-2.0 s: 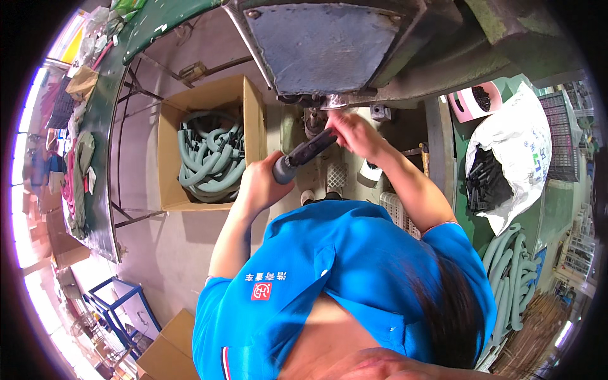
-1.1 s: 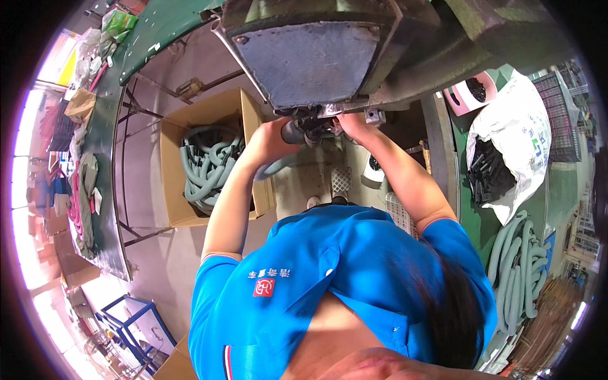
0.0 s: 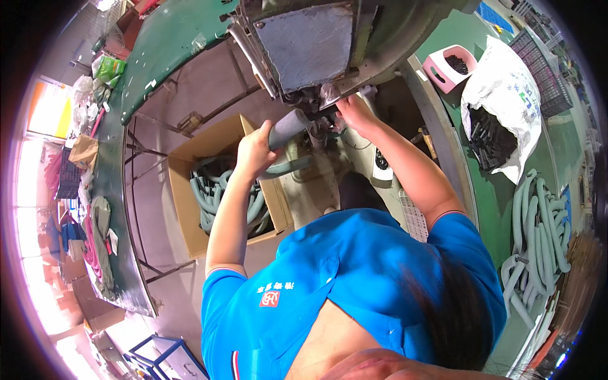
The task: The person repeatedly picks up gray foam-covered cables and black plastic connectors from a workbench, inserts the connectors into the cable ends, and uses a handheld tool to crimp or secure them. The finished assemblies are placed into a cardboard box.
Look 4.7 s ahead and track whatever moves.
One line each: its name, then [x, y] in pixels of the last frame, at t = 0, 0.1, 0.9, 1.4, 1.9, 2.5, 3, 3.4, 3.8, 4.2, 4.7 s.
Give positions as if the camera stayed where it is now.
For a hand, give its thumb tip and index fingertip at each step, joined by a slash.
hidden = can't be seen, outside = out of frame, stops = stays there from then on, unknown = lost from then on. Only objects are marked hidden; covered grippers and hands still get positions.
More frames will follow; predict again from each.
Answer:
gray foam-covered curved tube: [285, 131] [286, 133] [377, 196] [380, 215] [420, 182] [435, 190] [403, 202] [431, 217] [422, 221] [415, 218] [406, 212]
black plastic connector: hidden hidden hidden [479, 150] [433, 199] [445, 196] [458, 192] [471, 187] [461, 197] [452, 187] [441, 207]
left hand: [279, 146]/[273, 126] [278, 151]/[275, 132] [378, 206]/[377, 182] [304, 189]/[293, 167] [366, 171]/[349, 154] [471, 209]/[466, 159] [431, 228]/[416, 176] [422, 238]/[423, 198] [422, 243]/[418, 201] [419, 238]/[407, 197] [412, 227]/[398, 187]
right hand: [336, 87]/[337, 109] [337, 92]/[342, 116] [419, 145]/[422, 149] [477, 146]/[480, 145] [418, 218]/[409, 196] [396, 239]/[391, 217] [387, 236]/[385, 220] [453, 214]/[439, 166] [440, 213]/[440, 183] [436, 192]/[433, 189] [417, 225]/[421, 185]

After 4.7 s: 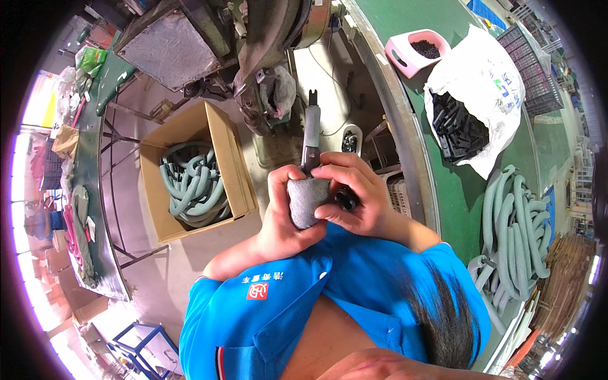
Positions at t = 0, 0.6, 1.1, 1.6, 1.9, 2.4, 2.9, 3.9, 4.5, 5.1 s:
gray foam-covered curved tube: [307, 201] [318, 221] [319, 222] [287, 205] [260, 215] [255, 210] [253, 200] [247, 131] [245, 149] [245, 142]
black plastic connector: [346, 198] [383, 147] [360, 170] [300, 161] [250, 175] [234, 167] [237, 156] [257, 108] stops
left hand: [323, 218]/[299, 175] [323, 238]/[312, 205] [319, 242]/[315, 206] [282, 223]/[276, 187] [250, 227]/[239, 200] [233, 221]/[225, 191] [233, 211]/[223, 179] [234, 144]/[236, 115] [240, 142]/[240, 105] [238, 144]/[239, 128]
right hand: [315, 216]/[319, 172] [400, 113]/[378, 141] [361, 140]/[357, 152] [329, 105]/[303, 126] [277, 95]/[279, 91] [280, 85]/[285, 80] [251, 99]/[255, 102] [251, 77]/[254, 71] [267, 88]/[267, 75] [268, 85]/[274, 77]

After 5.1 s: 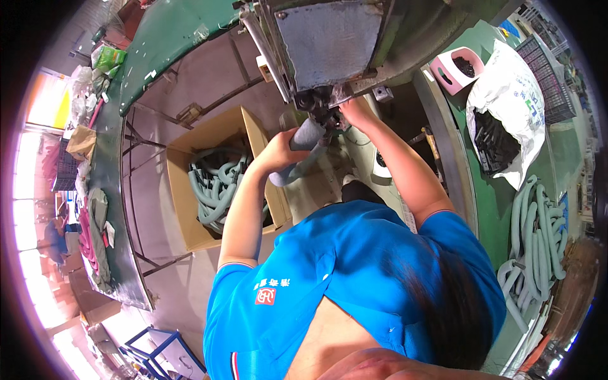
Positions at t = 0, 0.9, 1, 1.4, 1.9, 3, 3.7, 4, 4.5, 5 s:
gray foam-covered curved tube: [298, 150] [192, 196] [186, 222] [225, 214] [225, 214] [225, 214] [225, 214] hidden hidden hidden
black plastic connector: [328, 116] [209, 156] [215, 162] hidden hidden hidden hidden hidden hidden hidden
gray foam-covered curved tube: hidden hidden hidden hidden hidden [513, 281] [513, 281] [513, 281] [508, 283] [560, 254]
left hand: [308, 154]/[305, 137] [203, 205]/[193, 185] [214, 205]/[202, 183] [299, 226]/[302, 205] [432, 251]/[409, 235] [274, 224]/[276, 214] [364, 213]/[368, 203] [380, 207]/[383, 202] [426, 213]/[427, 209] [481, 224]/[498, 199]
right hand: [332, 94]/[336, 86] [339, 103]/[341, 98] [332, 103]/[336, 94] [335, 102]/[337, 95] [332, 102]/[336, 102] [325, 109]/[333, 107] [388, 140]/[399, 125] [493, 227]/[502, 225] [492, 265]/[505, 267] [552, 253]/[554, 242]

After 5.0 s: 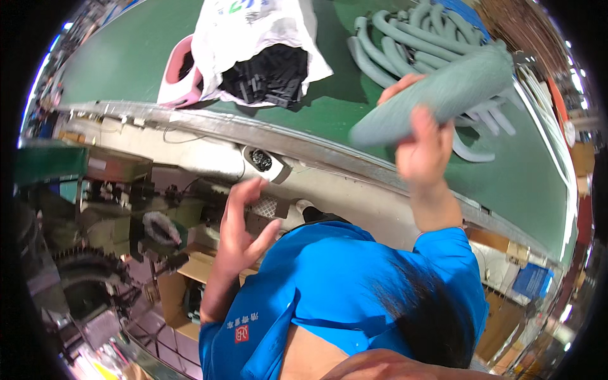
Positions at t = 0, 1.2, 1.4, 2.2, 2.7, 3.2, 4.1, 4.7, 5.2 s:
gray foam-covered curved tube: [432, 98] [222, 267] [225, 276] [210, 314] [177, 306] [163, 294] [167, 290] [164, 288] [196, 335]
black plastic connector: hidden [248, 192] [238, 211] [210, 281] [169, 266] [157, 257] [160, 253] [158, 251] [205, 306]
left hand: [278, 222]/[260, 180] [237, 277]/[219, 265] [240, 290]/[222, 275] [228, 308]/[208, 300] [191, 307]/[177, 303] [175, 299]/[163, 295] [176, 293]/[167, 289] [174, 293]/[162, 285] [212, 330]/[195, 326]
right hand: [418, 113]/[406, 87] [249, 210]/[228, 193] [243, 224]/[219, 212] [198, 273]/[216, 264] [155, 252]/[174, 249] [150, 241]/[153, 242] [151, 236]/[170, 238] [148, 237]/[166, 236] [187, 303]/[213, 293]

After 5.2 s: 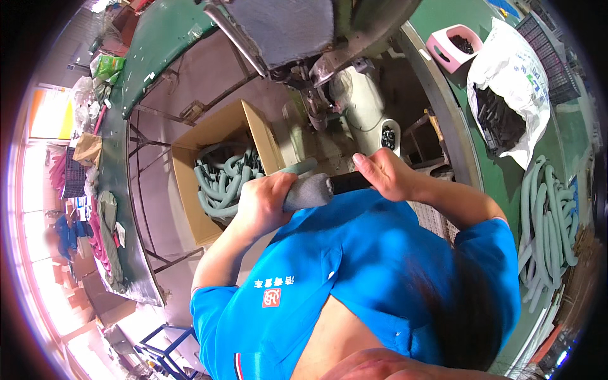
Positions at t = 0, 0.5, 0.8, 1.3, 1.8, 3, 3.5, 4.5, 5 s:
gray foam-covered curved tube: [304, 192] [348, 178] [403, 175] [435, 142] [445, 151] [464, 156] [457, 165] [408, 182] [425, 187]
black plastic connector: [350, 181] [316, 140] [255, 136] hidden hidden hidden hidden hidden hidden
black plastic connector: hidden hidden hidden hidden hidden hidden hidden [490, 129] [468, 140]
left hand: [292, 203]/[293, 181] [329, 162]/[320, 147] [284, 148]/[281, 143] [483, 159]/[450, 62] [489, 178]/[481, 106] [471, 183]/[458, 131] [462, 187]/[451, 115] [418, 205]/[416, 160] [440, 211]/[434, 171]
right hand: [353, 159]/[377, 183] [450, 134]/[429, 161] [441, 179]/[427, 154] [393, 218]/[391, 203] [398, 223]/[385, 199] [468, 183]/[495, 122] [453, 172]/[466, 152] [483, 139]/[485, 136] [485, 135]/[471, 144]

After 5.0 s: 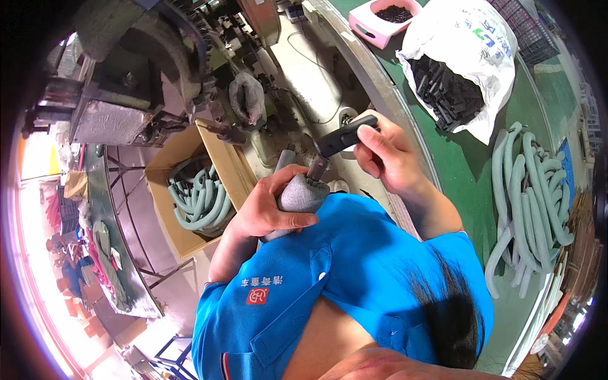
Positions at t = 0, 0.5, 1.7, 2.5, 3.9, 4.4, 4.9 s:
gray foam-covered curved tube: [298, 199] [290, 210] [213, 177] [209, 183] [205, 150] [215, 148] [210, 141]
black plastic connector: [346, 137] [309, 161] [239, 146] [227, 147] [230, 120] [237, 121] [232, 115]
left hand: [315, 225]/[316, 178] [306, 235]/[306, 193] [213, 184]/[204, 172] [211, 192]/[203, 183] [199, 160]/[190, 150] [211, 165]/[202, 149] [207, 159]/[199, 140]
right hand: [366, 126]/[356, 139] [311, 144]/[318, 157] [235, 80]/[238, 93] [221, 94]/[222, 95] [221, 83]/[225, 84] [220, 80]/[224, 82] [225, 80]/[229, 84]

